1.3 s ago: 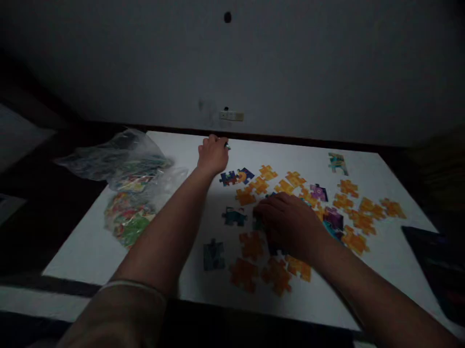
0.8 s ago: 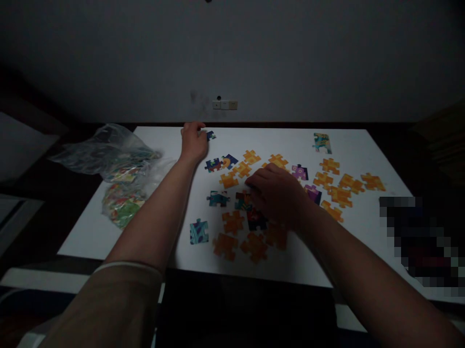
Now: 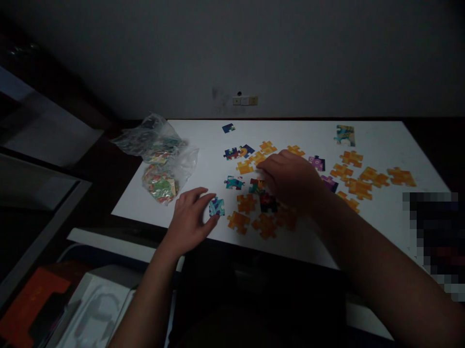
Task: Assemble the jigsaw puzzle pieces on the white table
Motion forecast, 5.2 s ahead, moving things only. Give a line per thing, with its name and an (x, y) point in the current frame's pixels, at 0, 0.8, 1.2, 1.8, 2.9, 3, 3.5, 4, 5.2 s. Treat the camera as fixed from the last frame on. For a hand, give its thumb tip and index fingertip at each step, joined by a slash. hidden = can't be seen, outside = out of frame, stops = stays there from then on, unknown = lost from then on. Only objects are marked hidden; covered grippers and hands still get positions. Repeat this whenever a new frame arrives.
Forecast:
light blue striped puzzle piece: (217, 207) (216, 206) (217, 208) (217, 208) (258, 164) (266, 159) (267, 163) (264, 164) (257, 159)
teal and orange puzzle piece: (256, 187) (256, 187) (256, 187) (255, 187) (279, 160) (286, 153) (284, 155) (282, 154) (274, 178)
left hand: (215, 215)/(215, 197) (215, 214)/(215, 199) (215, 215)/(216, 200) (215, 214)/(215, 201) (267, 168)/(261, 157) (275, 163)/(268, 157) (281, 170)/(276, 165) (279, 172)/(277, 168) (269, 163)/(266, 162)
right hand: (266, 173)/(262, 173) (270, 179)/(266, 178) (259, 190)/(254, 183) (264, 191)/(247, 183) (275, 161)/(274, 148) (282, 154)/(282, 141) (278, 157)/(276, 145) (279, 158)/(277, 146) (278, 175)/(274, 175)

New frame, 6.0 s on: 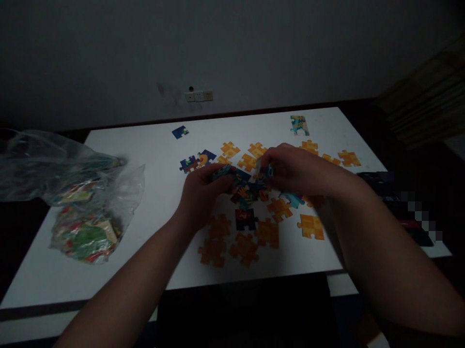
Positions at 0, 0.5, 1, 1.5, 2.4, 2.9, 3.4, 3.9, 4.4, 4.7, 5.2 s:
light blue striped puzzle piece: (221, 173) (230, 176) (232, 179) (233, 178) (232, 178) (232, 177) (232, 177) (230, 176) (169, 230) (166, 233) (157, 230)
light blue spotted puzzle piece: (262, 170) (252, 171) (253, 171) (253, 171) (256, 171) (256, 171) (256, 172) (271, 154) (253, 177) (253, 173) (257, 176)
left hand: (235, 179)/(233, 172) (241, 183)/(240, 176) (245, 186)/(243, 179) (243, 186)/(242, 179) (243, 184)/(242, 179) (243, 184)/(242, 178) (243, 183)/(243, 180) (240, 182)/(236, 167) (173, 220)/(170, 216) (166, 223)/(169, 216) (228, 206)/(224, 196)
right hand: (266, 180)/(261, 172) (249, 174)/(248, 160) (250, 175)/(250, 161) (251, 173)/(249, 162) (264, 144)/(252, 153) (264, 143)/(250, 154) (262, 146)/(249, 155) (261, 157)/(256, 148) (254, 177)/(244, 171) (255, 177)/(244, 168) (258, 173)/(246, 164)

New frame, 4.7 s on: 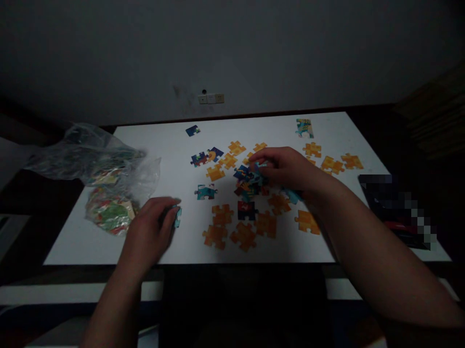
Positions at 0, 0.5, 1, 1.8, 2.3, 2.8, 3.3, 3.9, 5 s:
light blue spotted puzzle piece: (256, 169) (261, 170) (260, 165) (270, 151) (270, 150) (267, 162) hidden hidden hidden
left hand: (178, 207)/(180, 202) (231, 196)/(229, 188) (251, 196)/(241, 186) (238, 196)/(237, 182) (236, 195)/(234, 184) (233, 188)/(236, 178) (237, 192)/(235, 177) (227, 178)/(227, 173) (223, 181)/(219, 176)
right hand: (258, 173)/(249, 165) (261, 168)/(251, 160) (262, 163)/(253, 158) (261, 157)/(258, 150) (263, 154)/(261, 146) (261, 162)/(257, 160) (269, 163)/(259, 165) (264, 176)/(259, 177) (258, 190)/(260, 183)

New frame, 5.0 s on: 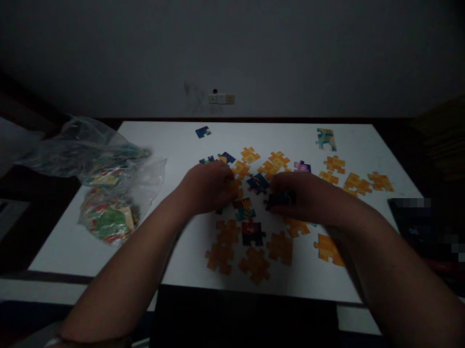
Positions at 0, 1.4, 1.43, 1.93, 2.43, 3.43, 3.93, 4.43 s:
dark navy puzzle piece: (279, 199) (245, 182) (246, 183) (246, 188) (247, 191) (251, 189) (250, 191) (275, 208)
left hand: (233, 191)/(229, 185) (243, 181)/(242, 180) (244, 182)/(243, 180) (247, 191)/(249, 189) (245, 195)/(250, 191) (252, 191)/(255, 191) (248, 193)/(253, 190) (273, 208)/(276, 203)
right hand: (273, 206)/(275, 198) (292, 184)/(282, 185) (304, 180)/(294, 182) (328, 204)/(318, 206) (333, 207)/(318, 206) (343, 200)/(328, 197) (366, 193)/(348, 191) (340, 198)/(336, 195)

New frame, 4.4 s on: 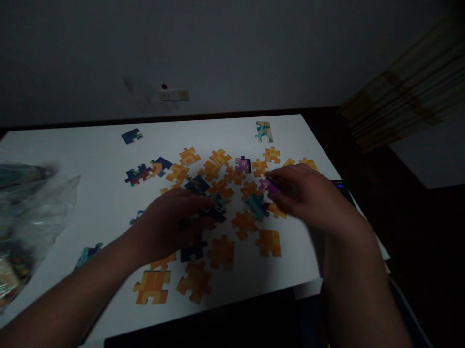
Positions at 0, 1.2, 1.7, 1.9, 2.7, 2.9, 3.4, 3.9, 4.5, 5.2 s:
dark navy puzzle piece: (212, 215) hidden hidden hidden hidden hidden hidden hidden (183, 238) (183, 238)
turquoise puzzle piece: (256, 206) (265, 207) (194, 211) (156, 210) (161, 206) (147, 211) (149, 214) (150, 211) (134, 191) (95, 179)
purple puzzle piece: (270, 186) (271, 186) (267, 193) (231, 178) (196, 182) (195, 182) (188, 190) (185, 188) (225, 195) hidden
left hand: (208, 216)/(215, 208) (257, 208)/(257, 194) (216, 208)/(215, 194) (197, 210)/(202, 198) (196, 200)/(203, 198) (193, 203)/(203, 200) (193, 202)/(202, 200) (195, 200)/(201, 200) (181, 180)/(181, 182) (151, 160)/(155, 166)
right hand: (272, 192)/(270, 189) (270, 189)/(269, 187) (266, 193)/(267, 190) (233, 177)/(235, 168) (199, 177)/(206, 164) (195, 177)/(207, 165) (193, 185)/(202, 170) (188, 188)/(201, 170) (230, 197)/(229, 195) (231, 197)/(234, 200)

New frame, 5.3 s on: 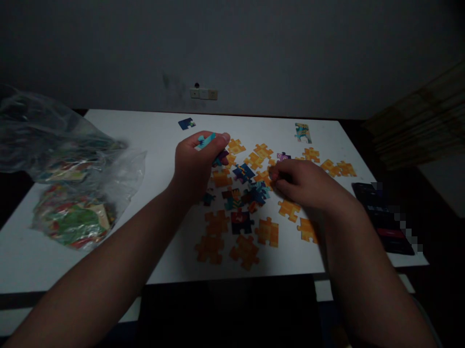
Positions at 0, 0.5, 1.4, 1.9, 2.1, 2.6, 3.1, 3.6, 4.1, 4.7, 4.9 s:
light blue spotted puzzle piece: (257, 193) (260, 188) (260, 155) (261, 155) (261, 157) (262, 156) (266, 154) (279, 150) (287, 145) (270, 153) (268, 152)
turquoise puzzle piece: (206, 142) (225, 153) (241, 161) (240, 163) (241, 163) (239, 163) (238, 158) (228, 147) (218, 149) (237, 202) (236, 200)
left hand: (229, 136)/(224, 146) (245, 154)/(240, 159) (261, 168)/(256, 165) (259, 168)/(256, 166) (258, 167)/(252, 168) (255, 167)/(249, 171) (255, 164)/(248, 166) (241, 151)/(236, 149) (230, 148)/(222, 143) (248, 173)/(244, 162) (250, 178)/(241, 169)
right hand: (277, 185)/(274, 184) (270, 190)/(266, 184) (268, 156)/(273, 153) (267, 162)/(275, 155) (265, 163)/(269, 157) (266, 165)/(268, 160) (268, 161)/(271, 156) (277, 158)/(278, 156) (291, 148)/(291, 145) (276, 155)/(276, 153) (276, 154)/(275, 152)

